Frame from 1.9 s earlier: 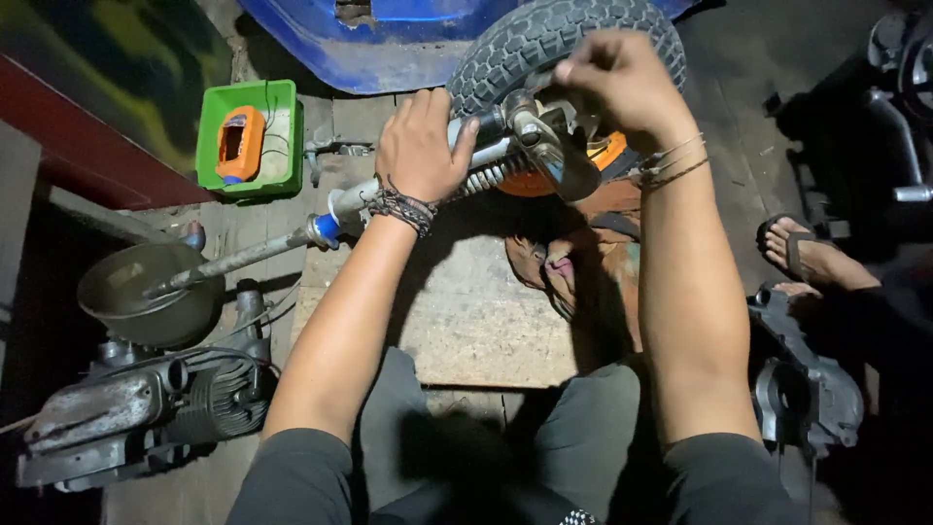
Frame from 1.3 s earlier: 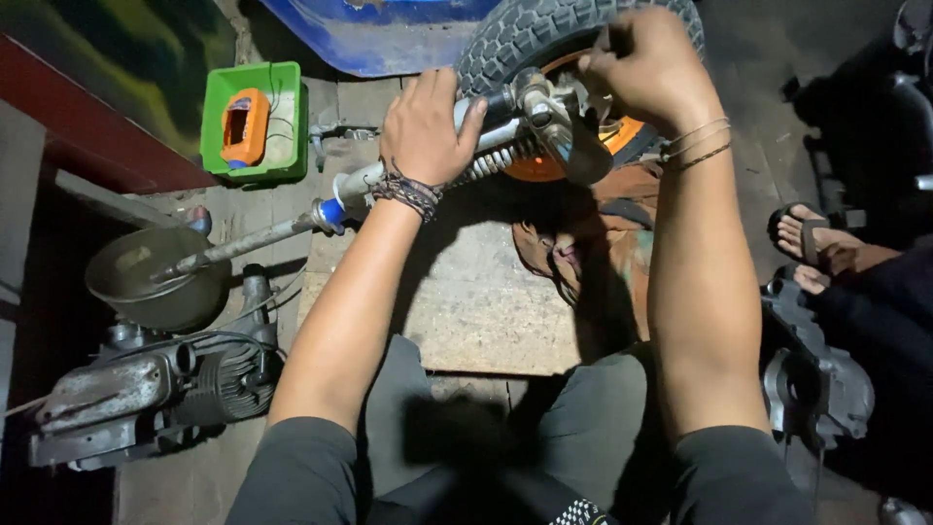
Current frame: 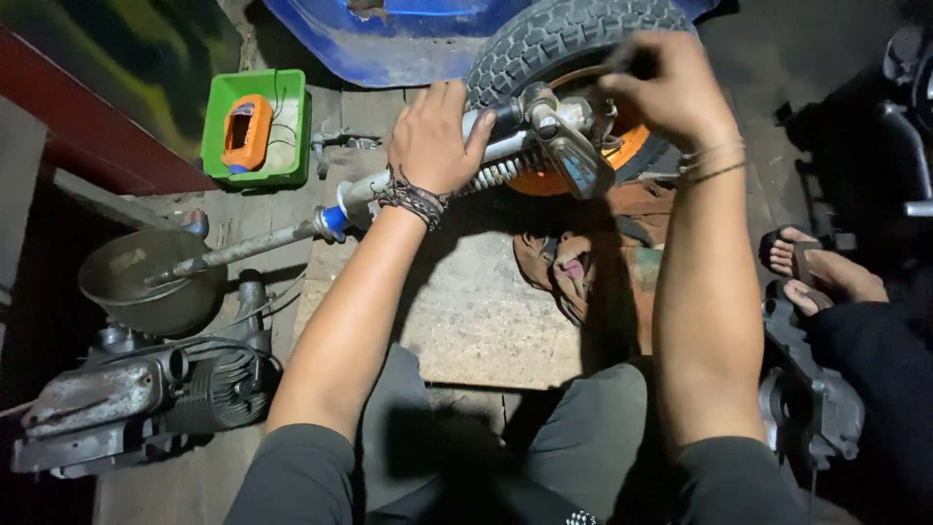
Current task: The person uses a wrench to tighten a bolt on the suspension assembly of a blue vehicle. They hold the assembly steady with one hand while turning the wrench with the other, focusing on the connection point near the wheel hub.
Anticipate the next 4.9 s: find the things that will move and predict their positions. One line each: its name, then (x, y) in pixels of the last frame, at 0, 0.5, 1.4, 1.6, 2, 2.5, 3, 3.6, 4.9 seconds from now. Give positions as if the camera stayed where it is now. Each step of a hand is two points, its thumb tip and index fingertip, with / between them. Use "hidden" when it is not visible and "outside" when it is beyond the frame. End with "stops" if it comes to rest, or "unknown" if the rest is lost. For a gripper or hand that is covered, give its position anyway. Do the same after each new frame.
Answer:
small metal wrench: (615, 64) (639, 56) (606, 88) (602, 71) (548, 82) (624, 17) (543, 75) (618, 65) (615, 80)
right hand: (600, 76)/(612, 75) (623, 65)/(626, 74) (602, 84)/(606, 85) (601, 68)/(604, 66) (544, 95)/(546, 93) (611, 25)/(627, 30) (537, 75)/(553, 77) (608, 68)/(623, 79) (607, 82)/(632, 85)

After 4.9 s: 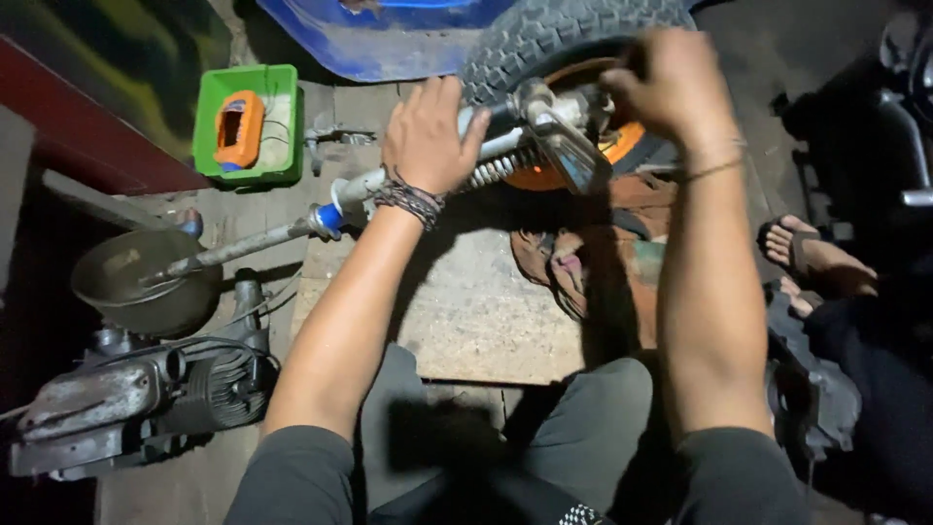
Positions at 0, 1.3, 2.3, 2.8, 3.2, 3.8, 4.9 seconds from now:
small metal wrench: (612, 73) (572, 82) (578, 74) (577, 104) (598, 98) (615, 69) (565, 91)
right hand: (604, 75)/(629, 77) (565, 87)/(582, 94) (580, 73)/(596, 74) (578, 119)/(587, 115) (589, 109)/(593, 91) (617, 63)/(636, 66) (570, 96)/(574, 83)

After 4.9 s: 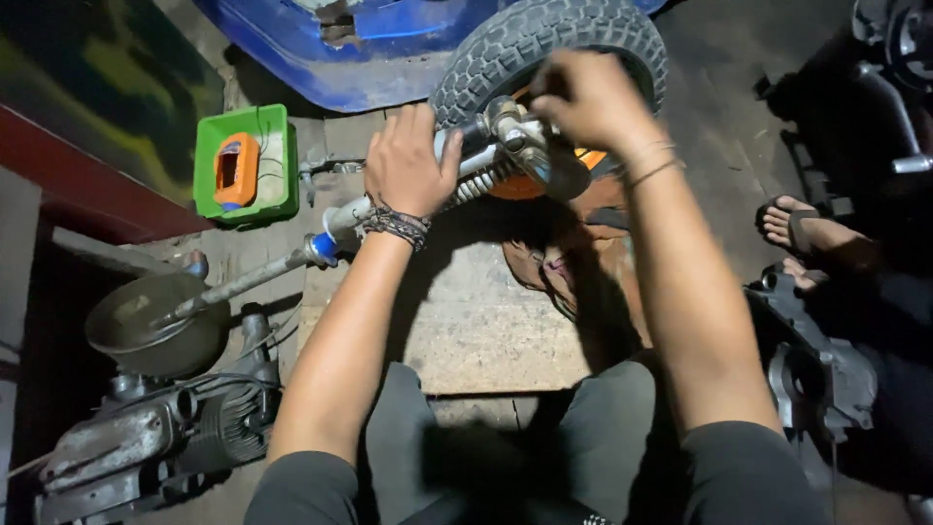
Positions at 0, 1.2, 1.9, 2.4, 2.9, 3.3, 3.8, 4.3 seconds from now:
small metal wrench: (532, 101) (576, 123) (567, 128) (579, 93) (462, 184) (443, 190) (410, 210) (398, 210)
left hand: (457, 128)/(431, 135) (457, 130)/(434, 130) (411, 157)/(365, 130) (382, 162)/(377, 161) (376, 178)/(376, 194) (379, 177)/(385, 208) (351, 173)/(383, 202) (351, 178)/(375, 175)
right hand: (538, 105)/(540, 92) (585, 113)/(577, 110) (568, 125)/(567, 133) (592, 96)/(583, 68) (463, 188)/(465, 201) (451, 192)/(459, 215) (411, 215)/(410, 220) (397, 214)/(392, 209)

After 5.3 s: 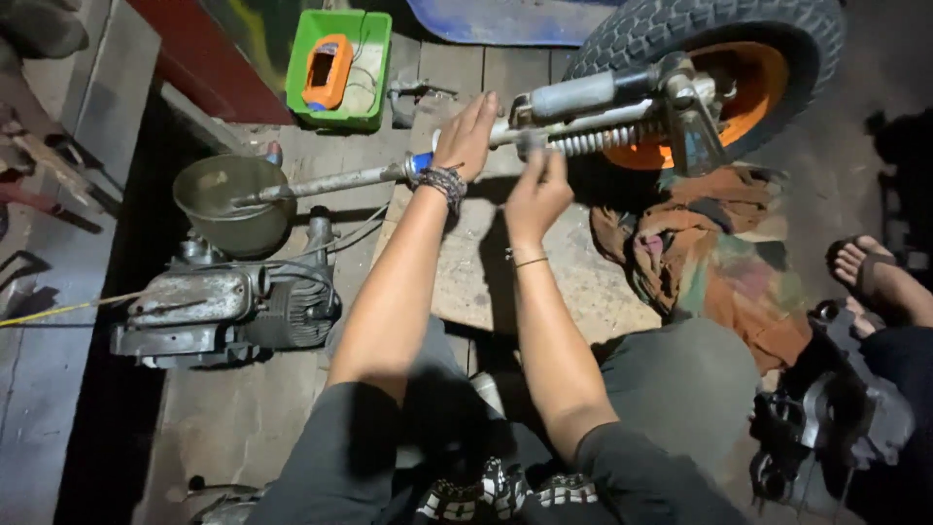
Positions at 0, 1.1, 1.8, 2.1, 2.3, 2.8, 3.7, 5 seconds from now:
small metal wrench: (535, 146) (561, 182) (551, 158) (623, 143) (537, 157) (599, 138) (655, 133) (587, 145)
left hand: (493, 96)/(491, 93) (533, 143)/(491, 96) (530, 142)/(499, 113) (530, 145)/(499, 113) (528, 145)/(500, 115) (528, 130)/(495, 116) stops
right hand: (542, 151)/(532, 167) (563, 188)/(549, 208) (557, 172)/(547, 186) (632, 156)/(605, 175) (537, 169)/(526, 179) (601, 150)/(587, 164) (664, 137)/(639, 156) (583, 149)/(574, 158)

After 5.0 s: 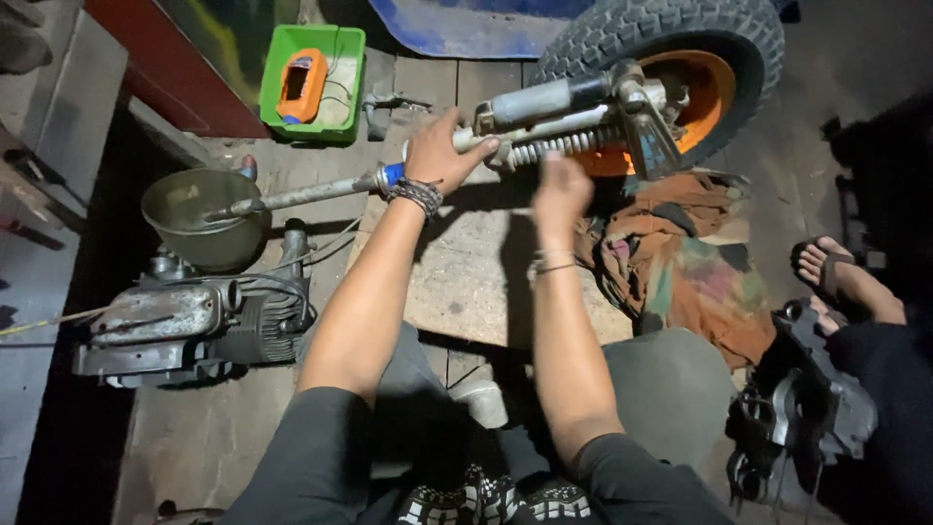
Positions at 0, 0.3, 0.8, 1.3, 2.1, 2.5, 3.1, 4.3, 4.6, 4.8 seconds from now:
small metal wrench: (553, 153) (527, 156) (538, 154) (511, 157) (556, 153) (491, 116) (474, 162) (442, 171) (466, 161) (470, 162)
left hand: (492, 143)/(464, 127) (496, 141)/(467, 128) (499, 145)/(469, 132) (497, 141)/(465, 122) (500, 145)/(465, 131) (488, 159)/(466, 131) (444, 127)/(463, 126) (424, 88)/(442, 98) (428, 87)/(448, 101) (423, 90)/(436, 101)
right hand: (550, 157)/(541, 167) (529, 160)/(519, 171) (540, 159)/(528, 174) (514, 165)/(503, 171) (557, 159)/(546, 174) (501, 128)/(496, 164) (477, 169)/(496, 198) (444, 178)/(447, 187) (469, 170)/(467, 181) (466, 173)/(463, 179)

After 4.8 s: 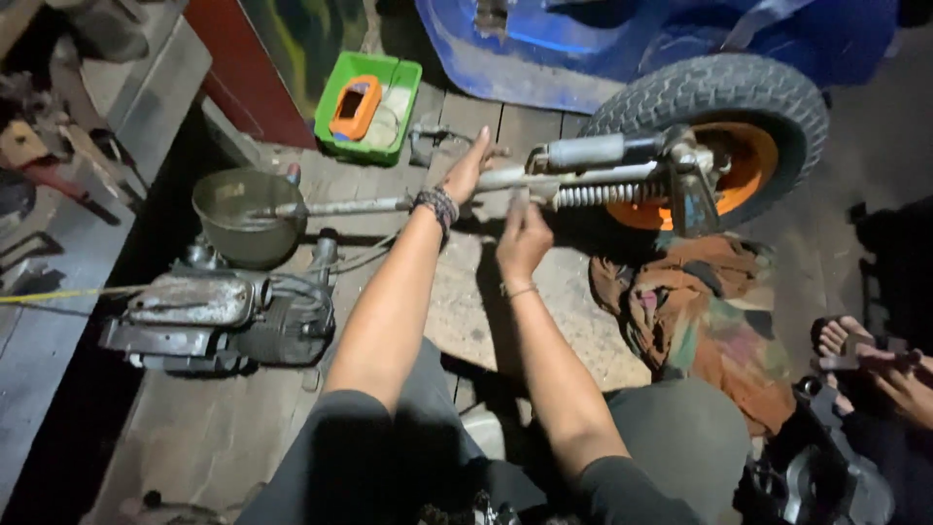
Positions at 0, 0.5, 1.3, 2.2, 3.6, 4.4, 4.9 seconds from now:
small metal wrench: (520, 194) (495, 212) (482, 203) (481, 207) (469, 212) (470, 208) (486, 207)
left hand: (490, 122)/(493, 134) (481, 123)/(514, 145) (483, 119)/(519, 144) (480, 115)/(514, 156) (487, 122)/(492, 119) (500, 131)/(493, 136) (516, 157)/(504, 146)
right hand: (515, 204)/(511, 210) (497, 213)/(496, 220) (482, 207)/(491, 218) (485, 211)/(494, 221) (467, 210)/(473, 231) (470, 202)/(464, 216) (487, 209)/(489, 213)

